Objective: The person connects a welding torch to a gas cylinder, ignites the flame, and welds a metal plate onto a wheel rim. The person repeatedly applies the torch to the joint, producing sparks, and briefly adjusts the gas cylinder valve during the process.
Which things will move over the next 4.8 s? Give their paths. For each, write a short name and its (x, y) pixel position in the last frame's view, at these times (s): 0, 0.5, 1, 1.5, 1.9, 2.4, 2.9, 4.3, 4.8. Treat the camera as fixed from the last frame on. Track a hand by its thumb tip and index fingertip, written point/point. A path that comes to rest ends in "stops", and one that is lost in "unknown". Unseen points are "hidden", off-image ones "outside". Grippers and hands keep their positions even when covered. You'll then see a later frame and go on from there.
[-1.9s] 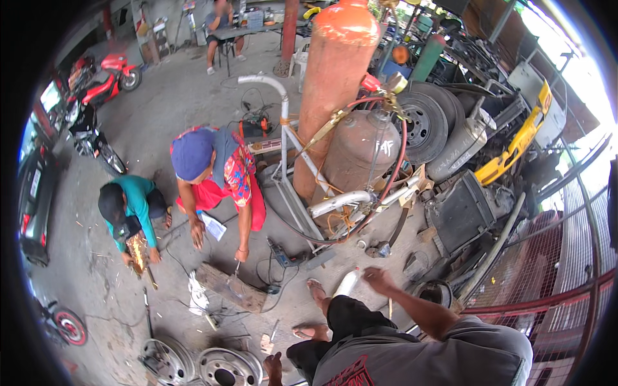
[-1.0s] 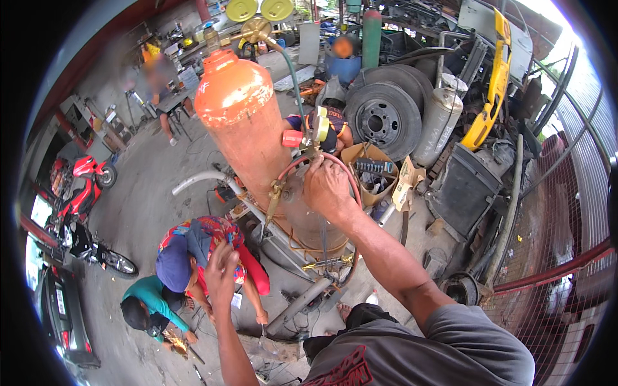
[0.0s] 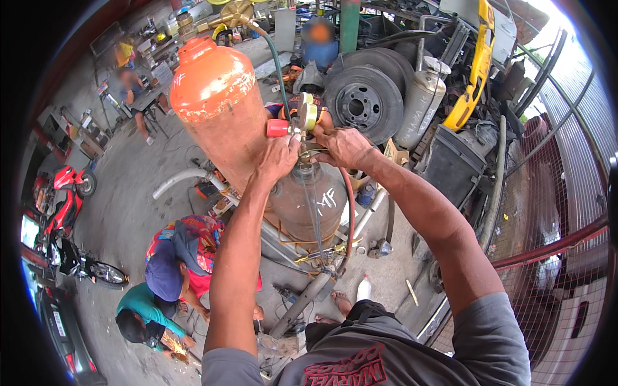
brass welding torch with hoses: (263, 195) (263, 195) (258, 198) (240, 201) (214, 183) (279, 168) outside (319, 351) (302, 382)
left hand: (295, 136)/(291, 145) (256, 160)/(252, 157) (266, 207)/(255, 201) (243, 211)/(230, 216) (216, 193)/(197, 198) (279, 197)/(249, 187) outside (330, 378)/(317, 376) (315, 378)/(312, 378)
right hand: (314, 162)/(324, 146) (338, 159)/(350, 145) (343, 189)/(347, 178) (366, 158)/(361, 156) (363, 158)/(358, 162) (401, 169)/(400, 169) (391, 298)/(371, 296) (328, 356)/(338, 354) (315, 385)/(318, 381)

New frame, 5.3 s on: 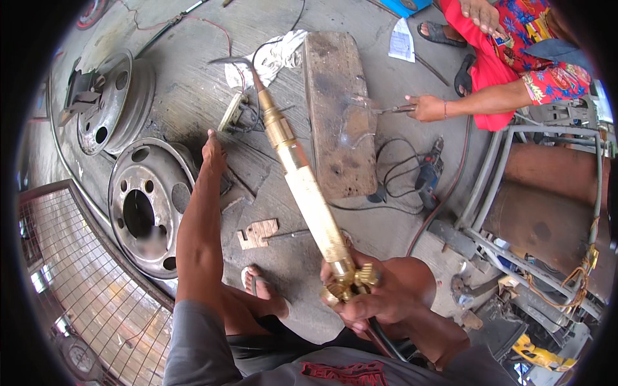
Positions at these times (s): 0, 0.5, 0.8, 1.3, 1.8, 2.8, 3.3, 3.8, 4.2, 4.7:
brass welding torch with hoses: (307, 193) (301, 161) (256, 161) (328, 220) (394, 233) (383, 258) (376, 302) (387, 277) hidden hidden
left hand: (208, 128)/(219, 139) (225, 94)/(232, 102) (230, 91)/(223, 97) (186, 159)/(185, 143) (171, 185)/(172, 160) (177, 205)/(180, 172) (230, 193)/(235, 160) (208, 195)/(208, 165) (265, 317)/(245, 272) (265, 310)/(244, 283)
right hand: (341, 312)/(323, 277) (337, 280)/(311, 243) (297, 297)/(278, 256) (376, 292)/(366, 247) (422, 262)/(407, 261) (414, 286)/(395, 282) (384, 314)/(378, 298) (402, 272)/(417, 270) (415, 110)/(406, 91) (404, 115)/(411, 105)

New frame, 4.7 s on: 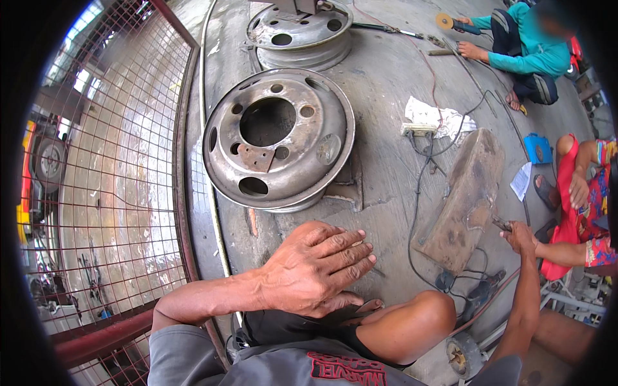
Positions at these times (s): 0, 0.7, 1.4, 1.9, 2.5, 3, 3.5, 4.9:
locking pliers: (503, 226) (399, 143) (304, 119) (309, 117) (311, 126) (313, 131) (313, 125) (310, 122)
curved cut metal plate: (480, 212) (343, 126) (263, 110) (268, 114) (271, 114) (269, 115) (269, 111) (264, 115)
left hand: (355, 301)/(371, 259) (315, 310)/(326, 266) (287, 298)/(288, 256) (287, 293)/(288, 249) unknown
right hand: (502, 235)/(509, 231) (405, 160)/(420, 155) (312, 130)/(324, 125) (319, 131)/(332, 125) (322, 145)/(333, 134) (330, 147)/(334, 136) (334, 141)/(340, 137) (339, 146)/(341, 128)

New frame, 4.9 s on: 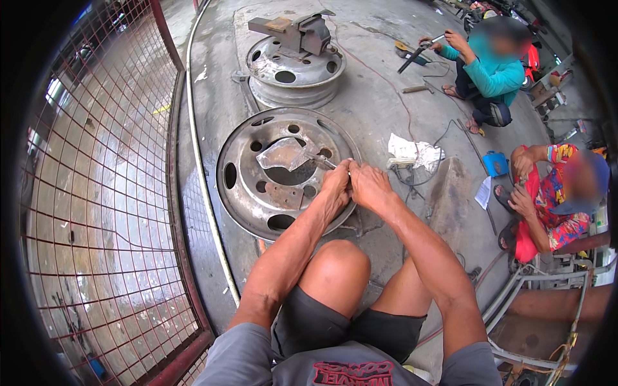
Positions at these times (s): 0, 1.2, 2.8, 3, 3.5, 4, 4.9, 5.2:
locking pliers: (328, 163) (344, 169) (400, 204) (410, 189) (408, 187) (402, 189) (400, 191) (425, 186)
left hand: (348, 159)/(353, 165) (349, 142)/(364, 150) (339, 192)/(331, 183) (264, 176)/(252, 152) (271, 174)/(258, 142) (274, 171)/(264, 146) (267, 170)/(247, 139) (190, 175)/(184, 171)
right hand: (354, 184)/(355, 169) (357, 157)/(357, 152) (398, 199)/(376, 202) (409, 191)/(392, 193) (404, 192)/(392, 199) (396, 196)/(386, 203) (395, 199)/(382, 204) (433, 186)/(415, 183)

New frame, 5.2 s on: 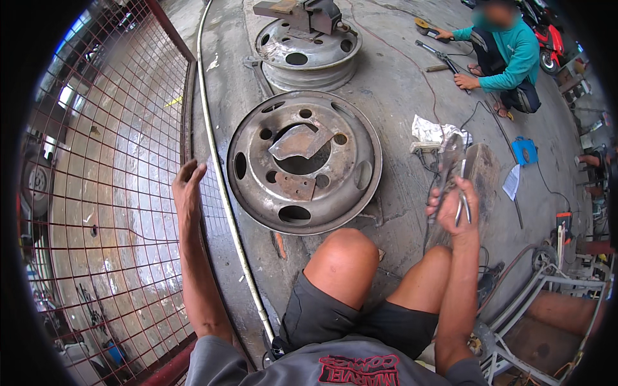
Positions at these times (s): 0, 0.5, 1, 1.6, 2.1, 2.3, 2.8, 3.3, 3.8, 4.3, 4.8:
brass welding torch with hoses: hidden hidden (414, 352) (437, 340) (454, 329) (479, 267) (469, 212) (479, 212) stops
locking pliers: (450, 179) (430, 247) (429, 247) (429, 247) (429, 247) (429, 247) (429, 247) (429, 247) (429, 247) (429, 247) hidden
left hand: (202, 166)/(197, 161) (210, 163)/(210, 157) (303, 124)/(296, 110) (387, 153)/(377, 141) (383, 174)/(377, 159) (425, 199)/(421, 181) (336, 238)/(330, 240) (263, 292)/(251, 281) outside (307, 370)/(269, 355) (351, 350)/(350, 337)
right hand: (460, 176)/(441, 171) (399, 252)/(408, 243) (418, 297)/(421, 294) (397, 359)/(406, 359) (435, 347)/(440, 349) (467, 286)/(472, 287) (466, 229)/(474, 221) (438, 274)/(438, 257) (430, 297)/(431, 280) (437, 312)/(443, 281) (405, 295)/(409, 269)

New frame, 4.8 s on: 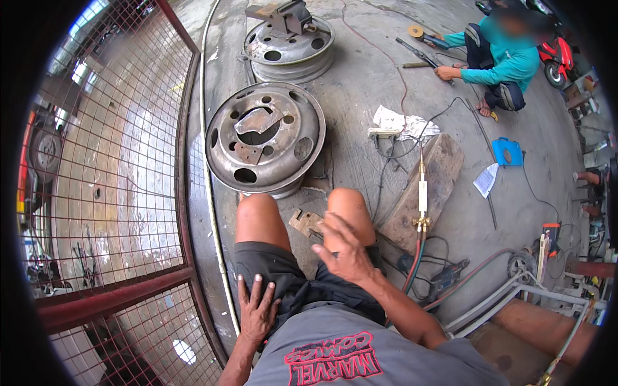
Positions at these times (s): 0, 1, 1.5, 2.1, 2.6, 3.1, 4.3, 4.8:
brass welding torch with hoses: (423, 195) (423, 195) (423, 195) (423, 195) (424, 195) (420, 194) (445, 175) (339, 167)
small dark lighter: hidden hidden hidden hidden hidden (236, 312) (208, 230) (229, 177)
left hand: (276, 303)/(272, 286) (262, 302)/(266, 303) (269, 308)/(270, 302) (261, 303)/(262, 294) (261, 307)/(261, 300) (236, 318)/(229, 305) (214, 237)/(215, 235) (232, 187)/(229, 184)
right hand: (316, 251)/(321, 227) (287, 268)/(281, 267) (286, 269)/(287, 264) (284, 285)/(279, 283) (424, 220)/(445, 212) (411, 231)/(427, 215) (411, 246)/(421, 231) (321, 236)/(334, 227)

